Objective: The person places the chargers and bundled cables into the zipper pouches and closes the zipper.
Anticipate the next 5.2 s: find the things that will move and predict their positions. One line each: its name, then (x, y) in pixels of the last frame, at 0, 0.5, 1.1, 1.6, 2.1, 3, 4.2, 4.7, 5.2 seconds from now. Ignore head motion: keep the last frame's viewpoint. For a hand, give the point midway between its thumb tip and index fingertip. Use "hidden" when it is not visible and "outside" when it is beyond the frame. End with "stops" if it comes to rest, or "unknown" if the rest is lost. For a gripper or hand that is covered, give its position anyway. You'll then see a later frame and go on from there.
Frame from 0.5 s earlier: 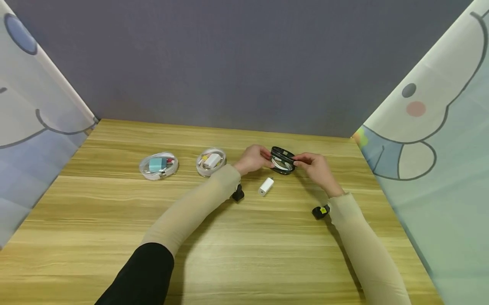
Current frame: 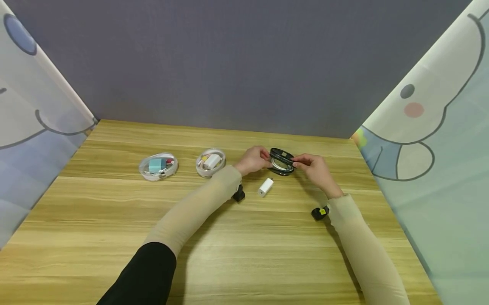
white charger: (266, 186) (266, 186) (266, 186) (266, 186) (266, 187) (274, 171) (276, 168) (276, 164) (276, 164)
left hand: (272, 163) (271, 165) (270, 168) (264, 186) (266, 188) (272, 172) (272, 167) (271, 164) (269, 163)
right hand: (294, 163) (293, 164) (294, 163) (295, 164) (296, 164) (295, 163) (288, 167) (286, 170) (286, 171)

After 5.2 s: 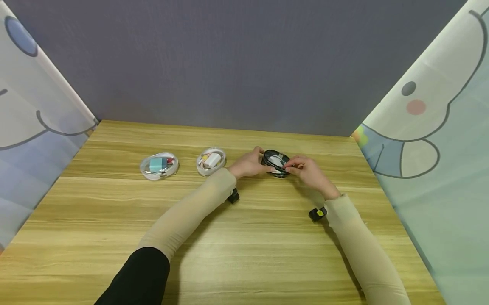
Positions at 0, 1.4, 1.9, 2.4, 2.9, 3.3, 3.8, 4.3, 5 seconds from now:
black zipper pouch with clear lid: (275, 164) (268, 175) (258, 183) (251, 190) stops
coiled white cable: (277, 167) (271, 176) (261, 184) (254, 190) stops
white charger: (276, 163) (267, 175) (256, 183) (248, 191) stops
left hand: (270, 161) (260, 171) (248, 180) (238, 188) (246, 198) (242, 202) stops
right hand: (286, 169) (282, 177) (272, 184) (267, 186) (262, 184) stops

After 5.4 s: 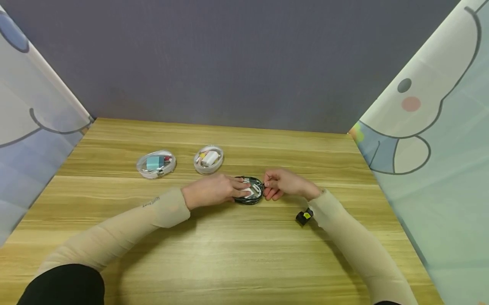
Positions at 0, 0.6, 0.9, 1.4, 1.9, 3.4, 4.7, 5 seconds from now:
black zipper pouch with clear lid: (248, 190) (248, 190) (247, 191) (248, 185) (249, 183) (249, 181) (252, 179) (254, 180)
white charger: (248, 192) (248, 192) (248, 192) (246, 185) (250, 184) (251, 180) (254, 178) (255, 178)
left hand: (240, 201) (240, 198) (241, 196) (241, 194) (242, 190) (246, 186) (250, 189) (253, 191)
right hand: (265, 188) (267, 199) (267, 203) (268, 188) (268, 184) (266, 178) (270, 186) (269, 178)

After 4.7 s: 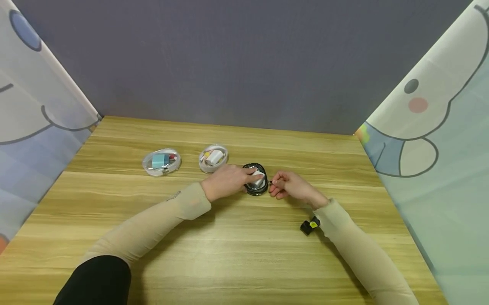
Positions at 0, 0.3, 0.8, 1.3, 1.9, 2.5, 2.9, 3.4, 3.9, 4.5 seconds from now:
black zipper pouch with clear lid: (255, 179) (258, 179) (257, 178) (257, 179) (258, 179) (260, 177) (259, 178) (260, 178) (262, 176) (263, 172)
white charger: (258, 177) (259, 177) (258, 178) (257, 177) (258, 177) (260, 175) (258, 175) (261, 175) (264, 173) (264, 170)

